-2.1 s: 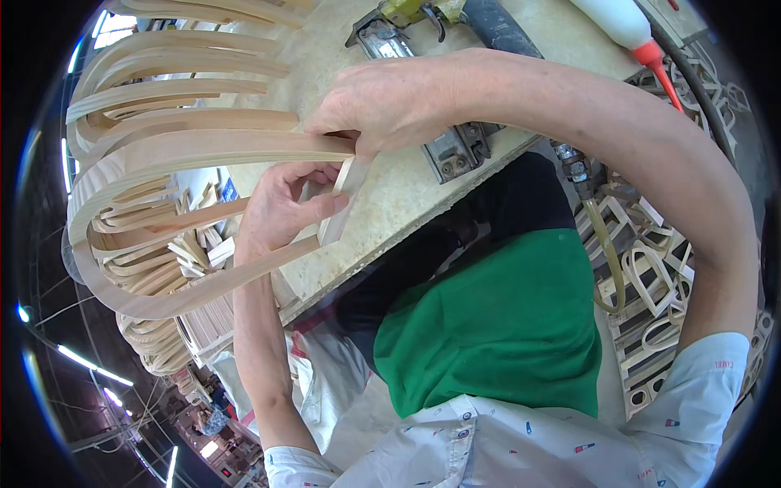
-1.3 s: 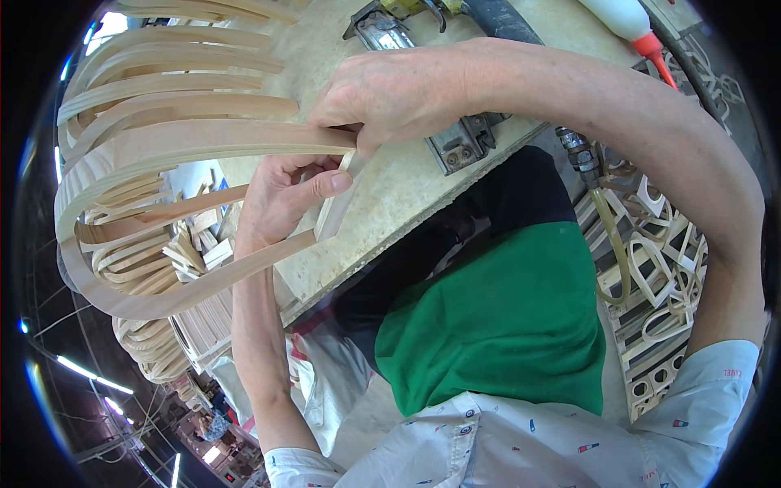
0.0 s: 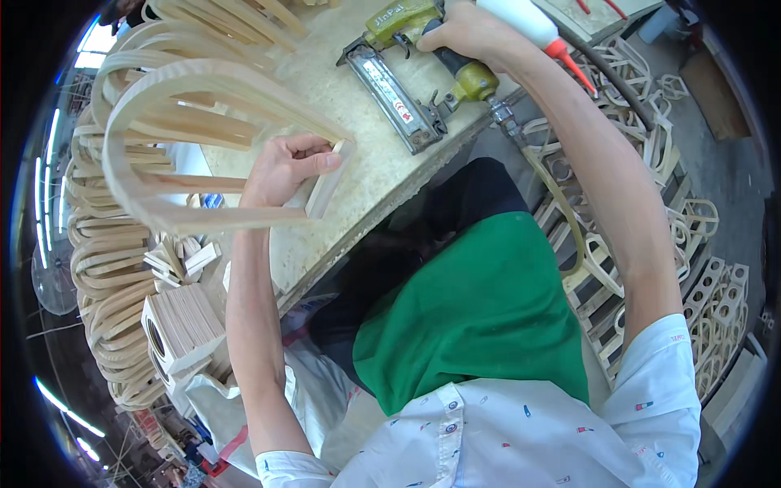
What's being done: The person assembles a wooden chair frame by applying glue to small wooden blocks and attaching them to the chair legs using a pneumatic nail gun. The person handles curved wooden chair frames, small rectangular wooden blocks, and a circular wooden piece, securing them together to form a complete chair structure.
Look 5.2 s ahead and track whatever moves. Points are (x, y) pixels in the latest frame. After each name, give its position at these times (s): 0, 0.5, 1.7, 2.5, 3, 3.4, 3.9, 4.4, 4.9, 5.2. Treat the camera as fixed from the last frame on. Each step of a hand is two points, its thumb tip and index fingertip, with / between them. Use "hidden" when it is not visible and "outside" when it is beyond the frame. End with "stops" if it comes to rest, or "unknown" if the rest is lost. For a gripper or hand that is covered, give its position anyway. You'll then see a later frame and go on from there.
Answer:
arched wooden chair frame: (207, 140) (219, 125) (231, 132) (230, 133) (225, 127) (224, 123) (260, 122) (272, 130) (260, 137) (258, 128)
green pneumatic nail gun: (421, 67) (488, 91) (429, 180) (427, 182) (428, 183) (427, 183) (450, 67) (455, 123) (412, 242) (393, 254)
small rectangular wooden block: (328, 181) (331, 177) (334, 174) (332, 174) (332, 173) (333, 171) (339, 167) (341, 164) (337, 163) (337, 159)
left hand: (338, 160)/(336, 150) (341, 153)/(338, 149) (345, 151)/(345, 141) (343, 151)/(342, 141) (344, 153)/(341, 143) (344, 152)/(341, 141) (312, 213)/(290, 184) (329, 201)/(311, 206) (321, 209)/(309, 196) (316, 205)/(307, 188)
right hand: (423, 42)/(441, 45) (475, 120)/(479, 108) (450, 188)/(410, 166) (448, 189)/(412, 167) (445, 194)/(412, 172) (446, 188)/(417, 165) (450, 40)/(462, 47) (469, 89)/(471, 95) (428, 201)/(421, 201) (409, 217)/(401, 216)

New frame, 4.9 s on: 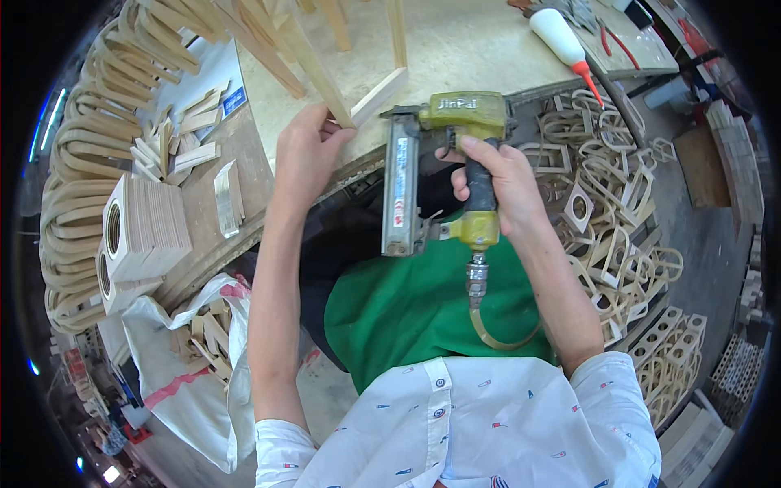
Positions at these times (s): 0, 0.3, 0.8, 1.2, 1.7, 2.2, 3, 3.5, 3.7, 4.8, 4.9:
arched wooden chair frame: (323, 46) (324, 38) (328, 38) (327, 40) (317, 17) (310, 19) (332, 14) (317, 29) (317, 29) (311, 23) (311, 22)
green pneumatic nail gun: (445, 165) (429, 167) (420, 172) (421, 174) (463, 131) (477, 34) (469, 29) stops
small rectangular wooden block: (379, 95) (381, 92) (384, 92) (384, 94) (381, 92) (381, 98) (379, 54) (373, 52) (373, 52) (382, 46) (383, 45)
small rectangular wooden block: hidden hidden hidden hidden hidden hidden (227, 186) (337, 222) (351, 168) (367, 108) (366, 108)
left hand: (349, 131)/(341, 117) (347, 125)/(342, 109) (349, 124)/(342, 113) (350, 125)/(343, 115) (324, 129)/(318, 105) (287, 91)/(285, 76) (236, 194)/(216, 191) (338, 196)/(324, 186) (334, 157)/(325, 140) (354, 137)/(350, 112) (356, 136)/(353, 109)
right hand: (466, 136)/(452, 142) (446, 145)/(433, 149) (444, 149)/(432, 156) (442, 154)/(429, 166) (486, 107)/(469, 107) (484, 15)/(484, 26) (400, 75)/(399, 61) (374, 191)/(353, 172) (382, 152)/(372, 140) (393, 103)/(385, 97) (394, 103)/(382, 95)

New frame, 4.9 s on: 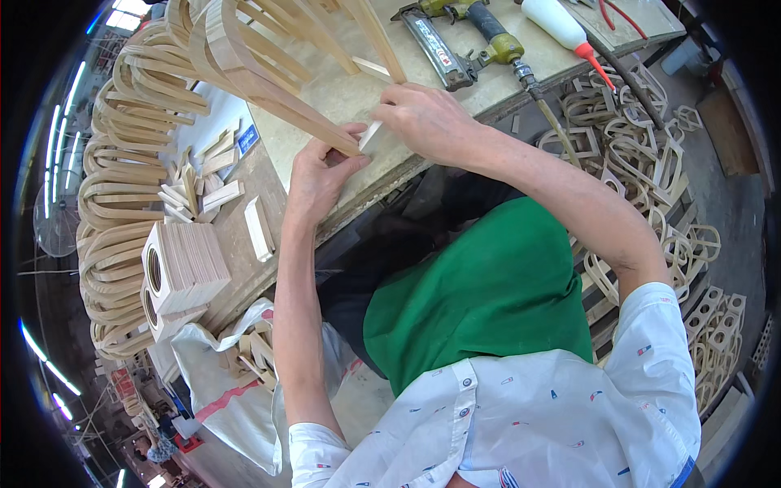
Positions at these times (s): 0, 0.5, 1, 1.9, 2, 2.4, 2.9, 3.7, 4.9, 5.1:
arched wooden chair frame: (295, 61) (296, 65) (291, 65) (344, 42) (345, 43) (338, 44) (320, 68) (296, 72) (314, 70) (325, 65)
green pneumatic nail gun: (460, 34) (460, 34) (460, 34) (497, 35) (497, 31) (488, 28) (465, 42) (457, 45) (468, 45) (479, 44)
small rectangular wooden block: (372, 131) (373, 134) (374, 133) (405, 107) (406, 104) (402, 105) (396, 125) (378, 129) (395, 127) (400, 122)
left hand: (367, 160)/(360, 134) (368, 163)/(366, 133) (368, 160)/(368, 144) (390, 150)/(389, 127) (391, 147)/(392, 121) (389, 148)/(390, 121) (380, 165)/(381, 141) (365, 165)/(359, 154) (376, 163)/(379, 137) (379, 166)/(383, 137)
right hand: (398, 122)/(385, 115) (399, 123)/(381, 115) (394, 117)/(382, 105) (488, 23)/(492, 1) (490, 22)/(496, 4) (485, 22)/(495, 8) (467, 31)/(488, 31) (450, 33)/(477, 32) (468, 32)/(491, 33) (473, 34)/(494, 36)

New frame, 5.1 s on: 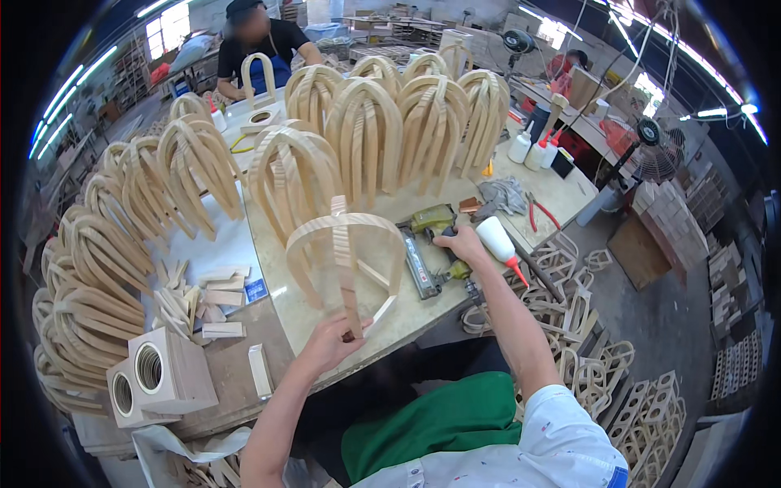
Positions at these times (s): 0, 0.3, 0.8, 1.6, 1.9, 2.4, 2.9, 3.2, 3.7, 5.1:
arched wooden chair frame: (345, 262) (352, 256) (340, 240) (331, 259) (331, 261) (327, 257) (328, 264) (322, 250) (307, 241) (309, 260)
green pneumatic nail gun: (434, 246) (437, 241) (448, 340) (406, 370) (406, 369) (406, 372) (405, 372) (405, 369) (439, 333) (439, 326)
small rectangular wooden block: (381, 312) (381, 310) (379, 303) (373, 304) (375, 304) (373, 304) (374, 307) (372, 305) (363, 308) (364, 314)
left hand: (362, 342)/(367, 322) (365, 339)/(371, 316) (357, 332)/(360, 313) (354, 332)/(351, 325) (354, 333)/(351, 327) (350, 333)/(351, 326) (351, 335)/(352, 328) (349, 335)/(349, 328) (369, 305)/(371, 271) (381, 308)/(380, 282)
right hand: (434, 242)/(446, 241) (439, 239)/(444, 237) (461, 330)/(451, 330) (417, 366)/(409, 358) (415, 367)/(408, 360) (414, 366)/(408, 362) (414, 366)/(407, 366) (414, 365)/(406, 362) (448, 326)/(438, 325) (445, 320)/(437, 322)

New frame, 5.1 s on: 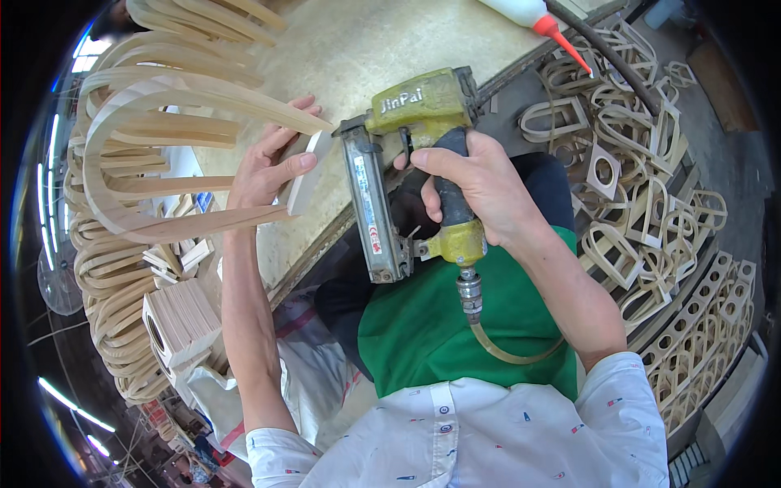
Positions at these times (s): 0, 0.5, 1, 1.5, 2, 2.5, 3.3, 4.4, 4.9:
arched wooden chair frame: (195, 152) (236, 132) (239, 129) (242, 131) (234, 133) (234, 129) (227, 112) (198, 140) (190, 174)
green pneumatic nail gun: (412, 165) (460, 96) (416, 161) (417, 159) (417, 160) (418, 159) (405, 29) (392, 38) (392, 38)
small rectangular wooden block: hidden (276, 105) (275, 104) (275, 104) (273, 105) (276, 103) (296, 108) (243, 148) (236, 161)
small rectangular wooden block: (309, 172) (316, 162) (317, 160) (317, 160) (314, 162) (317, 161) (325, 158) (276, 133) (264, 146)
small rectangular wooden block: hidden hidden hidden hidden hidden hidden hidden (233, 267) (300, 273)
left hand: (317, 158)/(320, 116) (325, 151)/(330, 106) (328, 146)/(332, 102) (327, 147)/(331, 103) (326, 150)/(331, 103) (326, 146)/(332, 105) (237, 186)/(222, 171) (244, 276)/(233, 282) (316, 283)/(302, 280)
right hand: (418, 152)/(412, 156) (454, 168)/(433, 117) (427, 177)/(385, 151) (428, 177)/(386, 150) (425, 178)/(388, 152) (426, 174)/(390, 150) (401, 3)/(422, 8) (319, 123)/(314, 101) (333, 284)/(305, 281)

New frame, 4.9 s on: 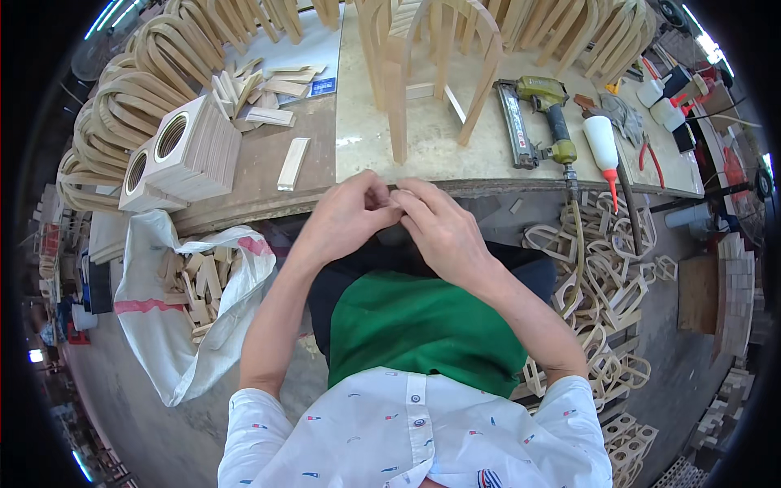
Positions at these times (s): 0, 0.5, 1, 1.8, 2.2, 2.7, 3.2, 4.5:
green pneumatic nail gun: (535, 117) (535, 117) (535, 117) (535, 117) (535, 117) (535, 117) (533, 118) (453, 217)
small rectangular wooden block: (393, 193) (426, 171) (431, 149) (429, 148) (430, 149) (431, 149) (443, 142) (444, 138)
left hand: (392, 211)/(377, 201) (397, 169)/(393, 149) (402, 157)/(405, 143) (414, 162)/(423, 138) (417, 163)/(424, 145) stops
right hand: (415, 218)/(407, 198) (459, 174)/(452, 165) (457, 147)/(453, 145) (450, 146)/(445, 141) (447, 146)/(445, 143) (446, 144)/(445, 135) (551, 109)/(560, 115) (475, 212)/(465, 208)

